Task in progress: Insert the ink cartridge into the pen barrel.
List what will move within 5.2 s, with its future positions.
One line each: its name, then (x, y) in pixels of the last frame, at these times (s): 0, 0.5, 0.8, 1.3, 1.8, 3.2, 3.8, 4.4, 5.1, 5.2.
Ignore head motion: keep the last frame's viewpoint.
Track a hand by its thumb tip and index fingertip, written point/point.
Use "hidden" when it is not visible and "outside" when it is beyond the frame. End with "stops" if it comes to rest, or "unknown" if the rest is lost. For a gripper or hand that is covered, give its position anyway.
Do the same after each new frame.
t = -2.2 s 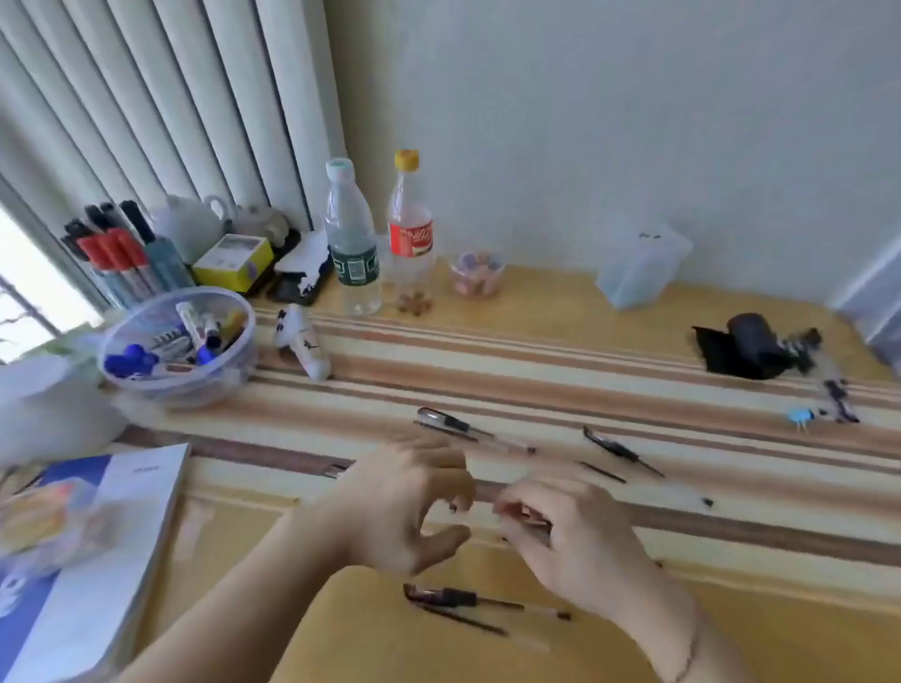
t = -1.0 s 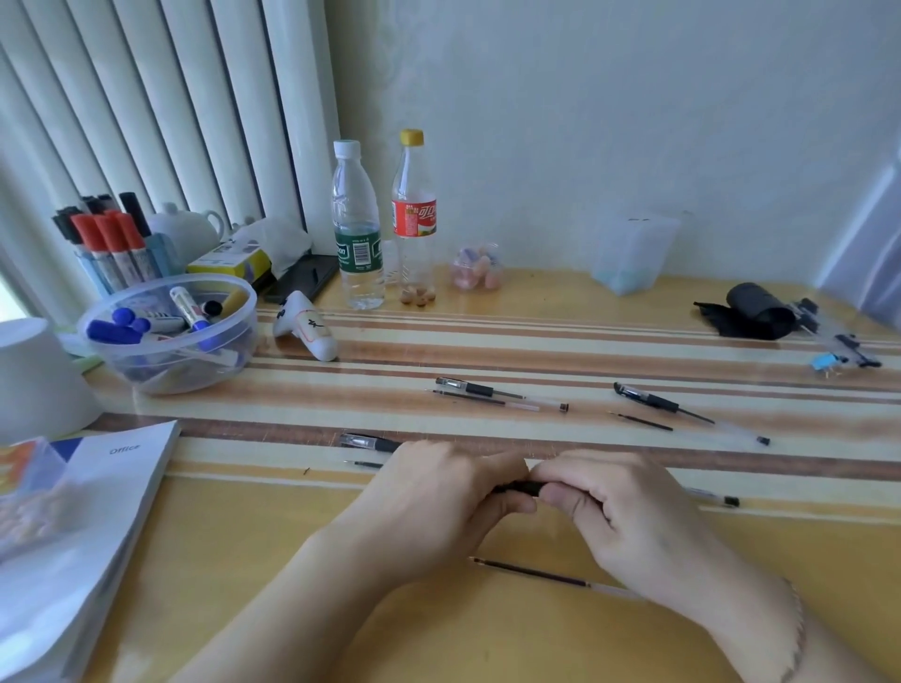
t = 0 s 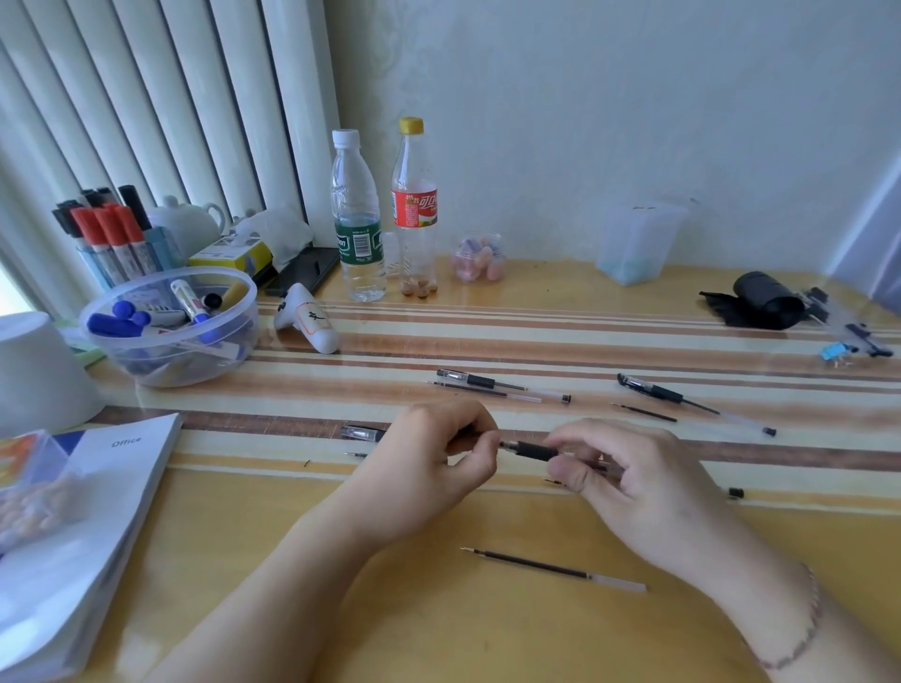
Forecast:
black gel pen with clear barrel: (549, 455) (612, 513) (608, 570) (613, 618) (606, 531) (630, 454) (617, 414) (580, 465) (563, 478) (546, 471)
black ink cartridge: hidden (450, 435) (500, 530) (507, 558) stops
black ink cartridge: (553, 569) (553, 569) (549, 596) (545, 628) (546, 526) (518, 436) (585, 355) (530, 440) hidden hidden
clear and black pen cap: hidden hidden hidden hidden hidden hidden (391, 391) (445, 426) (467, 444) (468, 444)
left hand: (491, 435)/(488, 459) (398, 411)/(400, 437) (444, 497)/(441, 509) (445, 538)/(440, 525) (483, 455)/(483, 457) (456, 424)/(470, 430) (456, 383)/(446, 364) (524, 451)/(511, 439) (529, 469)/(522, 457) (528, 469)/(520, 457)
right hand: (548, 467)/(538, 441) (588, 596)/(600, 539) (588, 611)/(596, 578) (607, 649)/(607, 635) (588, 562)/(602, 562) (602, 445)/(572, 446) (609, 409)/(577, 419) (555, 469)/(536, 452) (544, 496)/(559, 477) (550, 479)/(567, 488)

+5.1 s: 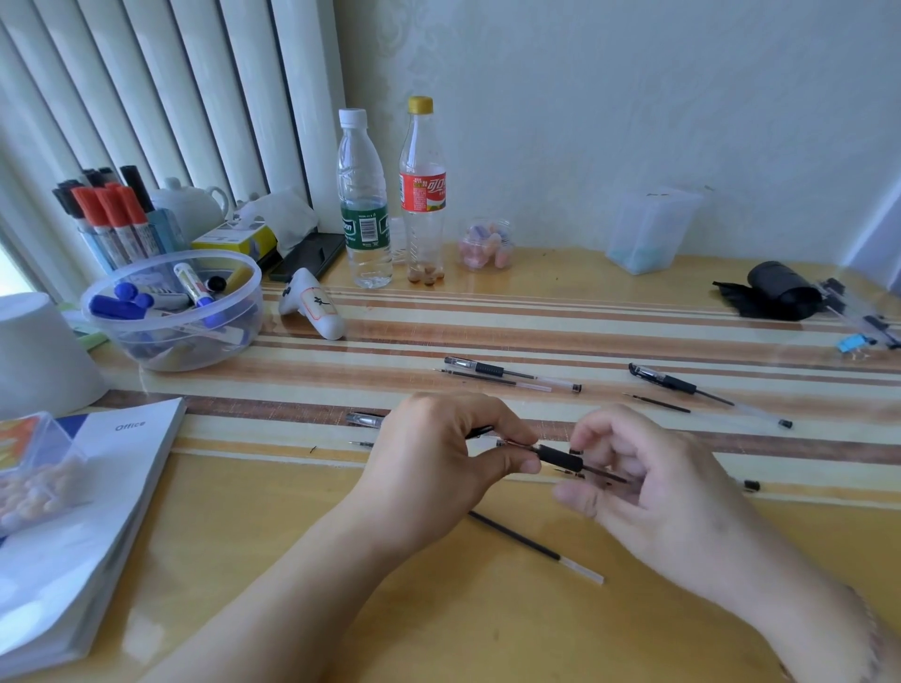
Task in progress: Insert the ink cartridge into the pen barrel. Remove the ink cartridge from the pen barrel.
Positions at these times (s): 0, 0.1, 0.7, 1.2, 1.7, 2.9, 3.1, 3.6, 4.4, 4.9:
black gel pen with clear barrel: (580, 466) (562, 458) (561, 466) (579, 443) (592, 450) (514, 514) (537, 523) stops
black gel pen with clear barrel: (366, 420) (366, 420) (366, 420) (366, 420) (366, 420) (416, 429) (416, 425) (424, 387) (490, 408) (491, 402)
clear and black pen cap: (479, 431) (479, 432) hidden hidden (491, 433) (469, 499) stops
left hand: (542, 457)/(534, 445) (541, 457)/(533, 445) (545, 464)/(528, 459) (494, 419)/(515, 415) (504, 429)/(525, 386) (398, 410)/(417, 413) (400, 411)/(411, 408) (451, 395)/(440, 422) (483, 396)/(466, 417) (466, 375)/(428, 419)
right hand: (558, 485)/(573, 466) (564, 468)/(581, 477) (561, 470)/(575, 484) (589, 454)/(586, 453) (588, 460)/(582, 448) (526, 521)/(520, 507) (546, 485)/(532, 472) (549, 415)/(529, 381) (555, 400)/(544, 424) (538, 402)/(531, 407)

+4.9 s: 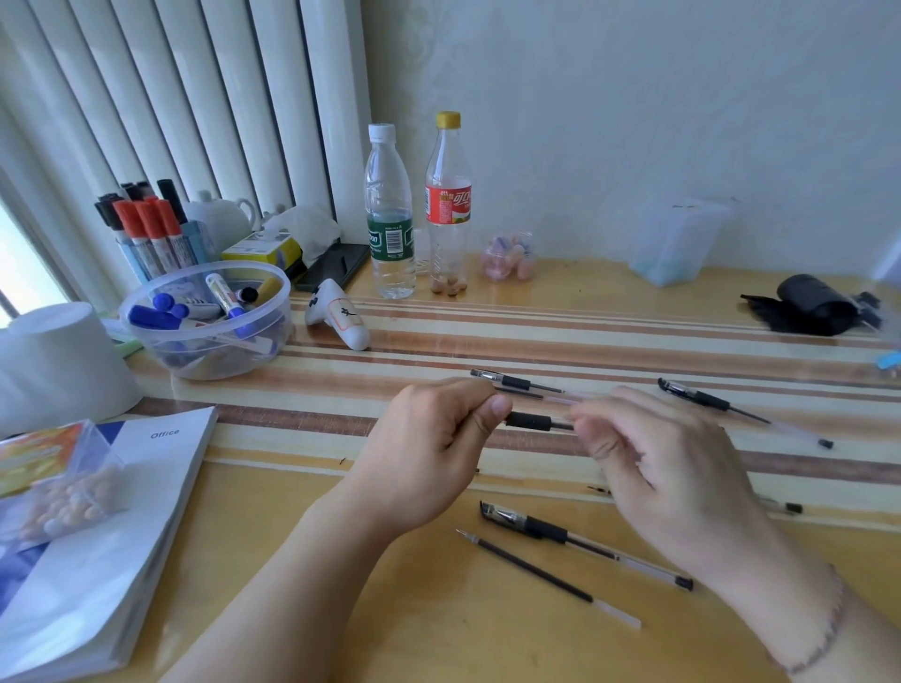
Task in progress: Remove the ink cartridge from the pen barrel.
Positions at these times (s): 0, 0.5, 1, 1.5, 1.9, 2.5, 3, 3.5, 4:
black gel pen with clear barrel: (546, 424) (547, 428) (625, 387) (606, 431) (609, 419) (534, 463) (603, 419) (603, 435) (608, 444)
black ink cartridge: hidden hidden (485, 378) (517, 416) (539, 406) (470, 473) (479, 460) (479, 460) hidden
black ink cartridge: (448, 466) (448, 466) (448, 466) (448, 466) (458, 468) (445, 380) (489, 397) (508, 417) (508, 424)
left hand: (502, 391)/(463, 434) (512, 399)/(487, 446) (423, 365)/(424, 390) (463, 396)/(460, 411) (442, 455)/(443, 453) (401, 375)/(411, 377) (440, 392)/(458, 397) (462, 407)/(478, 412) (464, 410)/(477, 413)
right hand: (577, 420)/(567, 423) (566, 425)/(563, 430) (645, 408)/(649, 393) (588, 435)/(588, 454) (593, 428)/(596, 436) (515, 473)/(532, 472) (587, 422)/(562, 403) (570, 426)/(549, 416) (570, 437)/(554, 432)

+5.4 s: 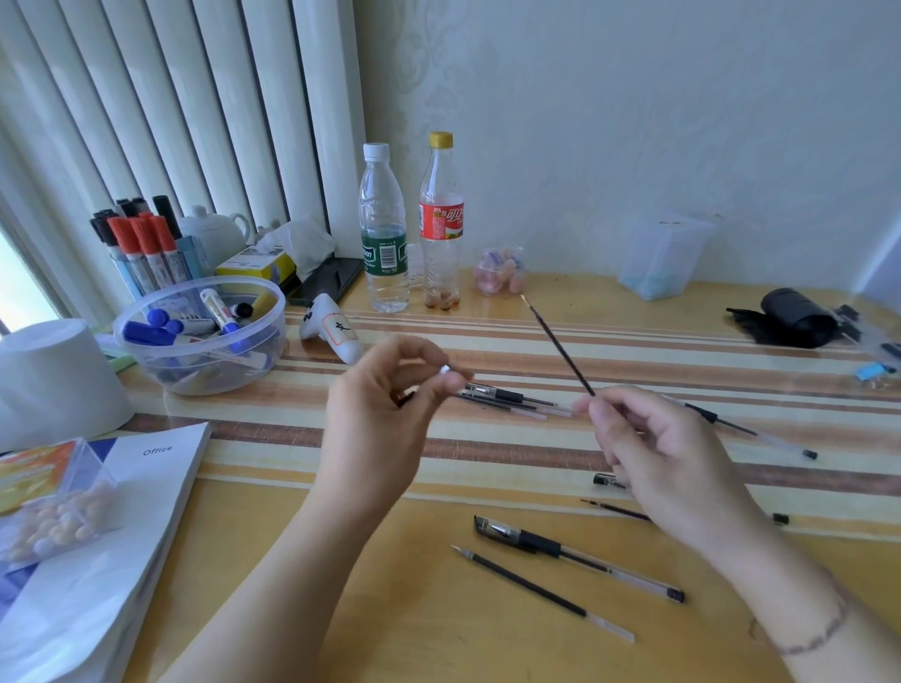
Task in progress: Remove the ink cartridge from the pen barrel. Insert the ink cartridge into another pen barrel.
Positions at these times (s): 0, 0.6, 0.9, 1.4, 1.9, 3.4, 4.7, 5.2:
black gel pen with clear barrel: (608, 410) (576, 452) (569, 463) (551, 453) (562, 456) (538, 470) (534, 445) (437, 462)
black ink cartridge: (560, 349) (531, 424) hidden hidden hidden hidden hidden hidden
clear and black pen cap: hidden hidden (467, 439) (458, 430) (456, 434) hidden (484, 427) (461, 435)
left hand: (459, 374)/(445, 368) (533, 427)/(512, 415) (537, 455)/(521, 444) (523, 447)/(513, 436) (521, 440)/(510, 432) (476, 463)/(535, 355) (467, 448)/(456, 447) (472, 459)/(456, 447)
right hand: (601, 405)/(570, 414) (554, 451)/(533, 424) (538, 475)/(533, 442) (554, 457)/(561, 471) (549, 475)/(563, 457) (543, 473)/(543, 475) (575, 451)/(545, 439) (493, 446)/(459, 427)

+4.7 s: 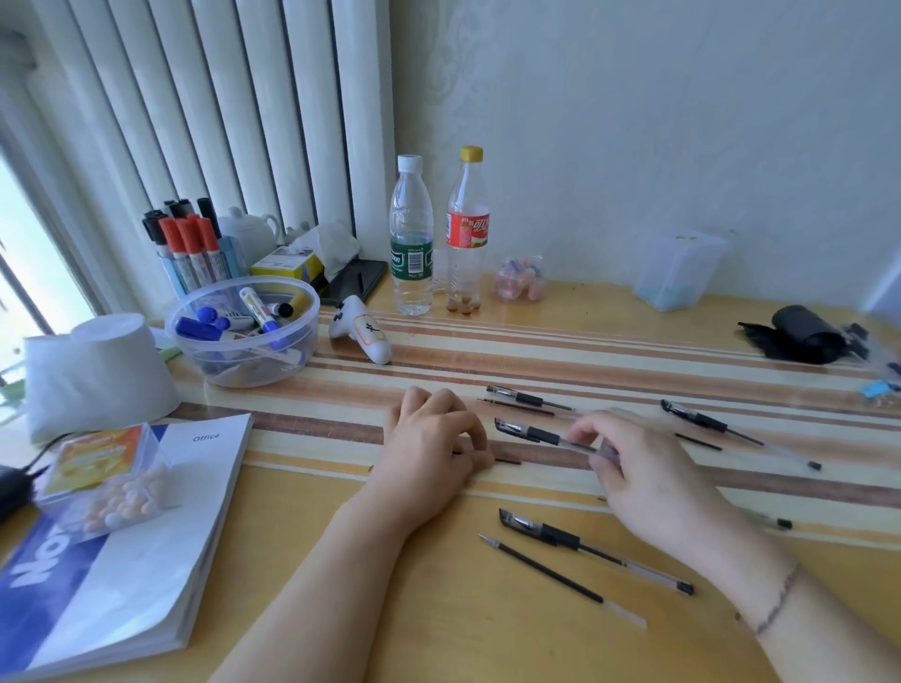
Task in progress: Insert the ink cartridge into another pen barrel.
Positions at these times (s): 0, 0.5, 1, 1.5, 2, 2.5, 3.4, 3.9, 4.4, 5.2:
black gel pen with clear barrel: (570, 445) (480, 458) (576, 445) stops
black gel pen with clear barrel: (767, 520) (767, 520) (711, 500) (719, 465) (718, 463) (719, 457) (713, 462) (777, 455) (771, 498) (749, 467)
black ink cartridge: hidden hidden (679, 520) (679, 520) (679, 520) (679, 520) (679, 520) (679, 520) (710, 524) (663, 466)
black ink cartridge: hidden hidden hidden hidden hidden hidden hidden (598, 411) (654, 475) (678, 504)
clear and black pen cap: (511, 428) (488, 434) (466, 440) (444, 446) stops
clear and black pen cap: hidden hidden (632, 483) hidden hidden hidden (583, 442) hidden hidden (591, 495)
left hand: (491, 447)/(481, 445) (497, 457)/(482, 445) (533, 435)/(521, 435) (665, 470)/(648, 470) (644, 458)/(625, 460) (642, 441)/(609, 474) (618, 438)/(623, 461) (527, 396)/(544, 409) (596, 454)/(607, 463) (634, 501)/(626, 488)
right hand: (594, 453)/(567, 441) (516, 446)/(485, 427) (700, 507)/(704, 498) (681, 460)/(668, 468) (682, 467)/(658, 463) (675, 469)/(673, 467) (654, 487)/(672, 466) (724, 467)/(742, 467) (727, 530)/(741, 529) (684, 483)/(684, 477)

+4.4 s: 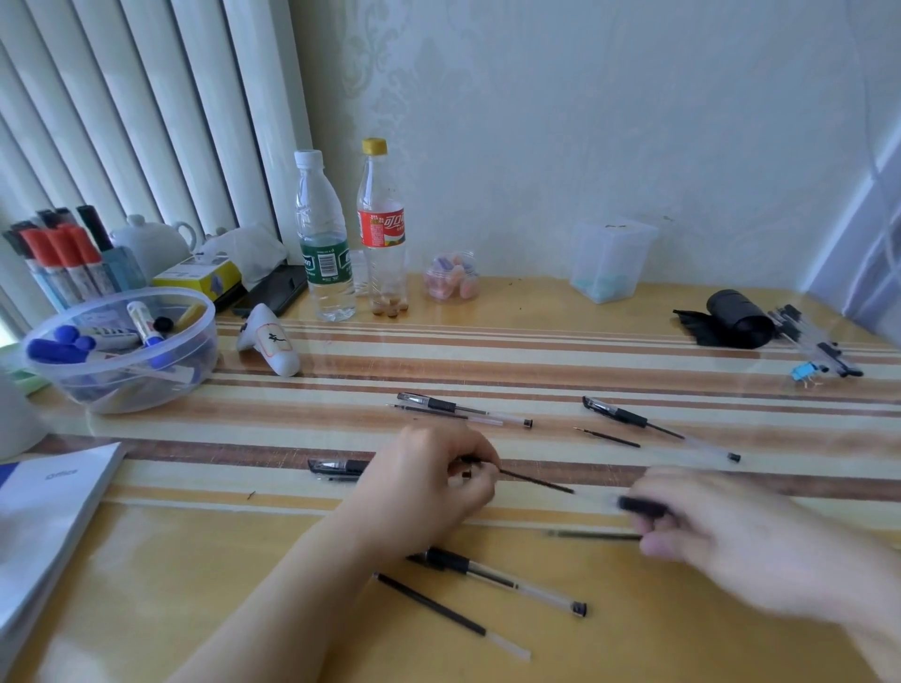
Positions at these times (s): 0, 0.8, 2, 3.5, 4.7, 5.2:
black gel pen with clear barrel: (648, 507) (624, 473) (647, 477) (660, 440) (570, 482) (577, 497)
black ink cartridge: (605, 535) (561, 472) (576, 480) (554, 447) hidden hidden
black ink cartridge: (546, 484) (575, 514) (601, 508) (601, 508) (601, 508) hidden
clear and black pen cap: hidden (488, 510) (478, 468) (456, 455) (488, 477) (492, 479)
left hand: (490, 464)/(502, 473) (530, 514)/(528, 498) (518, 472)/(517, 465) (494, 457)/(496, 463) (548, 487)/(527, 476) (542, 500)/(520, 487)
right hand: (628, 539)/(641, 538) (586, 489)/(584, 482) (595, 490)/(599, 493) (640, 439)/(610, 434) (571, 487)/(544, 466) (556, 515)/(577, 502)

